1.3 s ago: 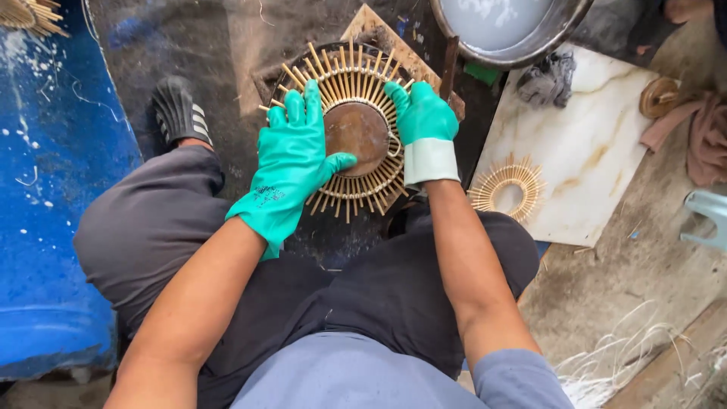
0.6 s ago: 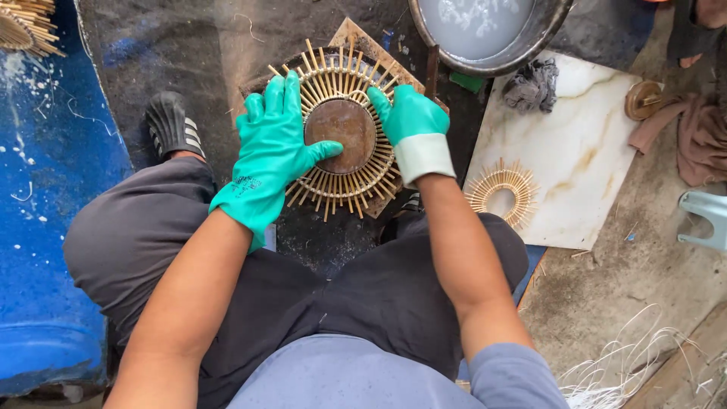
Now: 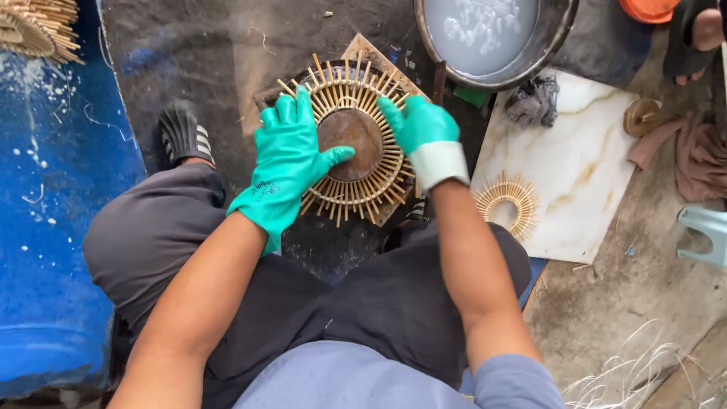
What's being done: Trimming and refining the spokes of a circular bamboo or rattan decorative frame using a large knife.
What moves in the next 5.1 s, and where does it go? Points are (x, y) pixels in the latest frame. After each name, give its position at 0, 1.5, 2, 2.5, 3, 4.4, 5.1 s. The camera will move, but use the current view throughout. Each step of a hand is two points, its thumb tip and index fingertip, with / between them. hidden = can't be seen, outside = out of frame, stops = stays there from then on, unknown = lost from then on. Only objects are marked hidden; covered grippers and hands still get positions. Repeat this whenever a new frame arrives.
long dark metal knife: (440, 86) (440, 86) (440, 86) (440, 86) (440, 86) (470, 123) (527, 143)
short pointed wooden stick: hidden hidden hidden (427, 165) (427, 165) (442, 150) (353, 120)
left hand: (350, 160)/(296, 86) (344, 148)/(284, 81) (334, 160)/(285, 88) (313, 125)/(285, 101) (327, 143)/(284, 95) (347, 122)/(315, 89) (313, 76)/(320, 69)
right hand: (387, 99)/(411, 114) (392, 120)/(413, 150) (380, 120)/(406, 139) (422, 85)/(429, 116) (401, 97)/(424, 121) (456, 150)/(455, 160) (487, 179)/(477, 158)

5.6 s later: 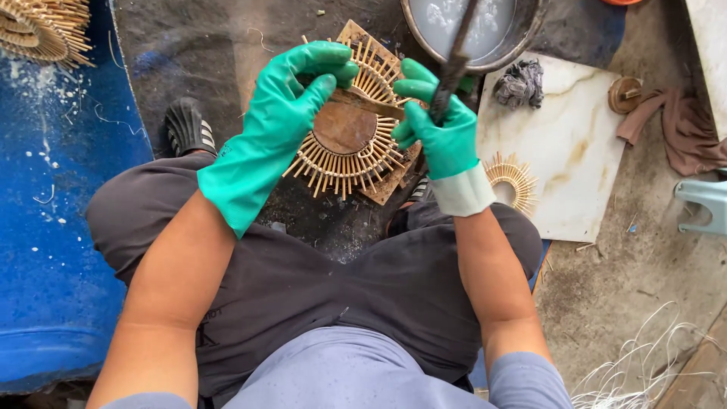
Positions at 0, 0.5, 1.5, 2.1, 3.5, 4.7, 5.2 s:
large rattan sunburst frame with wooden center: (344, 123) (344, 123) (333, 103) (329, 103) (337, 99) stops
long dark metal knife: (453, 68) (450, 100) (443, 82) (458, 85) (456, 87) (495, 179) (497, 183)
short pointed wooden stick: (369, 105) (378, 102) (413, 111) (417, 110) (414, 110) (379, 137) (371, 153)
left hand: (332, 80)/(343, 54) (342, 85)/(352, 54) (351, 142)/(342, 76) (351, 144)/(336, 73) (351, 138)/(347, 73) (345, 130)/(355, 78) (343, 132)/(356, 79)
right hand: (410, 105)/(404, 87) (397, 118)/(403, 86) (434, 116)/(453, 114) (443, 115)/(456, 114) (441, 114)/(457, 116) (426, 145)/(421, 126) (424, 147)/(417, 133)

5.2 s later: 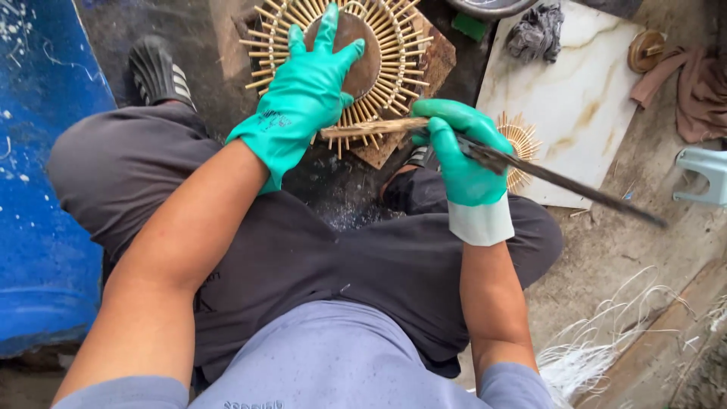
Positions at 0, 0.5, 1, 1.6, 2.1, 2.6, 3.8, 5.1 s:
large rattan sunburst frame with wooden center: (340, 59) (340, 64) (346, 68) (336, 66) (340, 68) (339, 78) (341, 83) (344, 83)
long dark metal knife: (534, 170) (532, 183) (551, 123) (560, 106) (547, 131) (503, 71) (430, 214) (488, 67)
short pointed wooden stick: (377, 127) (377, 133) (444, 96) (430, 92) (401, 96) (422, 94) (406, 186) (421, 94)
left hand: (343, 102)/(359, 42) (338, 107)/(360, 53) (352, 112)/(361, 49) (348, 108)/(358, 54) (341, 111)/(360, 64) (347, 122)/(357, 54) (358, 123)/(351, 54) (356, 126)/(358, 55)
right hand: (437, 123)/(430, 107) (434, 127)/(426, 112) (481, 112)/(479, 110) (472, 102)/(464, 101) (453, 103)/(449, 92) (450, 99)/(456, 104) (428, 184)/(402, 189) (445, 93)/(470, 98)

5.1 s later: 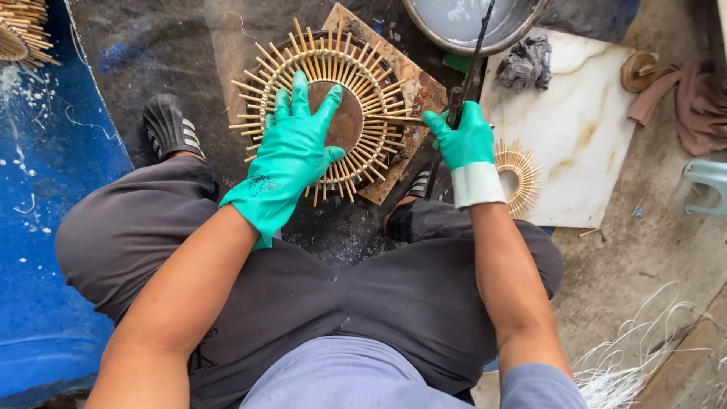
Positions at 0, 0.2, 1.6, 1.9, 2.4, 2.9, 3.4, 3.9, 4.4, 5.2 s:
long dark metal knife: (466, 89) (461, 90) (385, 242) (393, 249) (482, 150) (464, 109) (399, 232) (441, 188) (460, 104) (487, 112)
short pointed wooden stick: (403, 118) (403, 122) (382, 216) (385, 230) (418, 148) (404, 119) (385, 212) (399, 186) (403, 115) (419, 113)
left hand: (340, 155)/(336, 89) (339, 159)/(338, 91) (337, 145)/(302, 76) (328, 148)/(310, 80) (328, 149)/(330, 91) (339, 150)/(339, 85) (339, 148)/(335, 85) (332, 150)/(341, 91) (339, 149)/(335, 84) (339, 155)/(331, 88)
right hand: (426, 115)/(452, 118) (424, 119)/(451, 124) (393, 218)/(360, 218) (391, 217)/(360, 225) (448, 156)/(446, 153) (430, 121)/(455, 118) (396, 200)/(373, 207) (430, 179)/(417, 181) (430, 118)/(460, 111) (452, 121)/(467, 118)

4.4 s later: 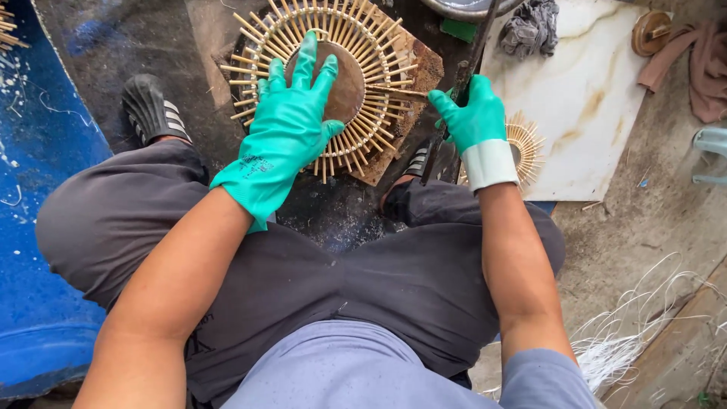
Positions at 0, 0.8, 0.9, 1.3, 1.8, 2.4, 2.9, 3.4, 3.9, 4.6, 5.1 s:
large rattan sunburst frame with wooden center: (324, 84) (329, 91) (329, 87) (323, 87) (327, 98) (328, 95) (324, 96) (323, 93) (320, 94) (317, 89) (311, 86)
long dark metal knife: (466, 77) (495, 84) (545, 126) (504, 188) (525, 185) (477, 90) (487, 92) (470, 93) (470, 84) (467, 79) (475, 91)
short pointed wooden stick: (406, 92) (421, 88) (442, 114) (360, 157) (387, 149) (406, 106) (415, 101) (403, 107) (402, 102) (401, 98) (401, 107)
left hand: (338, 130)/(331, 60) (338, 137)/(328, 64) (337, 133)/(331, 61) (327, 130)/(331, 59) (303, 133)/(340, 85) (330, 140)/(340, 74) (334, 143)/(335, 73) (325, 140)/(342, 76) (333, 142)/(334, 69) (333, 141)/(333, 58) (323, 133)/(332, 67)
right hand: (434, 94)/(466, 85) (457, 95)/(473, 91) (475, 117)/(485, 107) (420, 152)/(419, 140) (438, 144)/(441, 132) (432, 105)/(454, 104) (442, 99)/(461, 105) (428, 102)/(455, 107) (427, 97)/(454, 106) (426, 95)/(458, 101) (438, 95)/(457, 99)

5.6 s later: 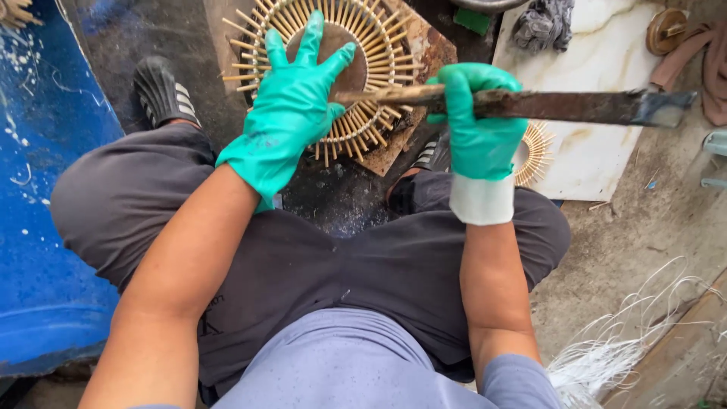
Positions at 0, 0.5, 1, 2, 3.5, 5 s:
large rattan sunburst frame with wooden center: (325, 68) (332, 72) (339, 66) (338, 74) (341, 85) (334, 82)
long dark metal knife: (551, 106) (544, 88) (482, 81) (489, 82) (482, 87) (477, 77)
short pointed wooden stick: (390, 95) (432, 83) (415, 94) (423, 92) (418, 99) (414, 93)
left hand: (334, 111)/(349, 47) (339, 116)/(351, 65) (346, 115)/(349, 42) (334, 119)/(355, 69) (342, 130)/(349, 60) (341, 125)/(351, 60)
right hand: (454, 80)/(449, 73) (478, 82)/(486, 83) (441, 93)/(461, 94) (450, 90)/(466, 92) (442, 99)/(462, 100) (438, 87)/(467, 89)

